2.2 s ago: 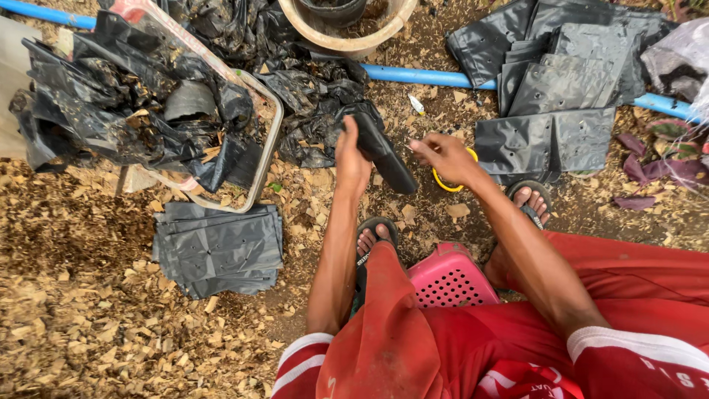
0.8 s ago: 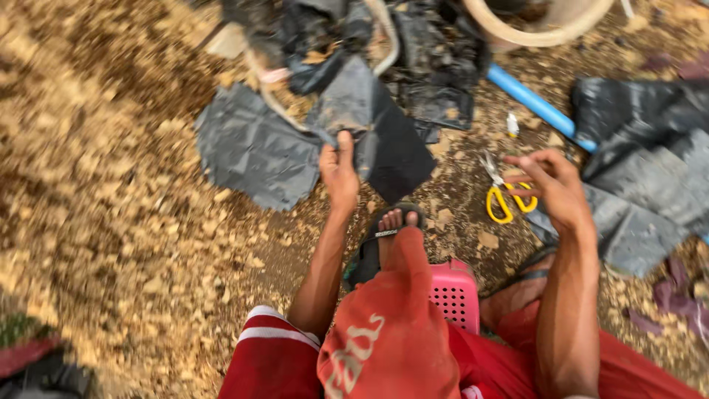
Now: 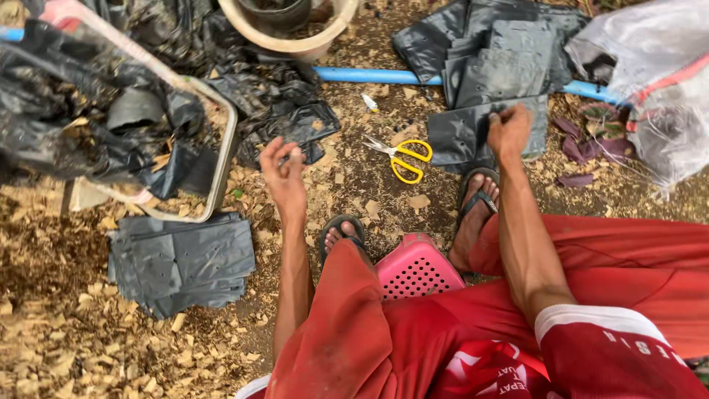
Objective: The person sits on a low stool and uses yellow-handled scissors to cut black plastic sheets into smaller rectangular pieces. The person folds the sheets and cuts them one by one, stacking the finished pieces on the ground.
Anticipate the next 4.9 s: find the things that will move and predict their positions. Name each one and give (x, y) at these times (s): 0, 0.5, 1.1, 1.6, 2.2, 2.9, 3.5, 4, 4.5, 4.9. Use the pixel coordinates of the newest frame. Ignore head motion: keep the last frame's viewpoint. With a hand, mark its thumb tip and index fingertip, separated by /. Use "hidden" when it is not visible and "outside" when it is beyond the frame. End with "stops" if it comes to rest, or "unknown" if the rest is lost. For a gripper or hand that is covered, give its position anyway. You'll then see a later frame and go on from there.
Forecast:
black perforated plastic sheet: (485, 132) (495, 106) (496, 88) (424, 97) (373, 62) (389, 92) (393, 94) (396, 100) (403, 112) (403, 140)
left hand: (296, 154)/(279, 141) (385, 128)/(374, 111) (438, 113)/(423, 72) (391, 98)/(377, 105) (344, 105)/(343, 95) (342, 111)/(346, 102) (361, 116)/(356, 100) (364, 116)/(360, 110) (385, 143)/(363, 100) (377, 136)/(377, 124)
right hand: (493, 113)/(510, 110) (552, 93)/(563, 98) (504, 81)/(515, 82) (455, 92)/(449, 70) (405, 112)/(417, 120) (409, 103)/(401, 95) (426, 90)/(424, 100) (429, 92)/(417, 100) (413, 130)/(408, 114) (417, 134)/(414, 125)

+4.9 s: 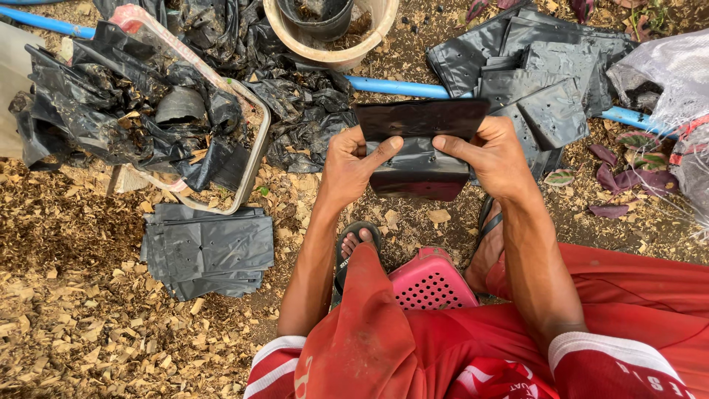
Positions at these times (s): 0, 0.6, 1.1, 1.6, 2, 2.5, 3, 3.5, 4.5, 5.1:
black perforated plastic sheet: (420, 147) (423, 170) (419, 154) (421, 166) (420, 201) (416, 173) (419, 165) (394, 156) (375, 158) (370, 158)
yellow-handled scissors: (441, 175) (441, 175) (441, 175) (441, 175) (441, 175) (441, 175) (441, 175) (441, 175) (425, 171) (422, 141)
left hand: (397, 143)/(399, 131) (402, 166)/(406, 154) (385, 137)/(390, 131) (404, 153)/(412, 145) (398, 171)/(420, 185) (407, 147)/(413, 111) (414, 147)/(422, 119) (375, 141)/(385, 145) (377, 144)/(373, 139) (373, 145)/(369, 142)
right hand: (438, 144)/(436, 136) (434, 153)/(438, 140) (432, 139)/(442, 126) (436, 157)/(430, 149) (455, 167)/(440, 169) (426, 149)/(422, 132) (421, 154)/(425, 143) (412, 159)/(407, 146) (427, 189)/(434, 167) (415, 162)/(428, 142)

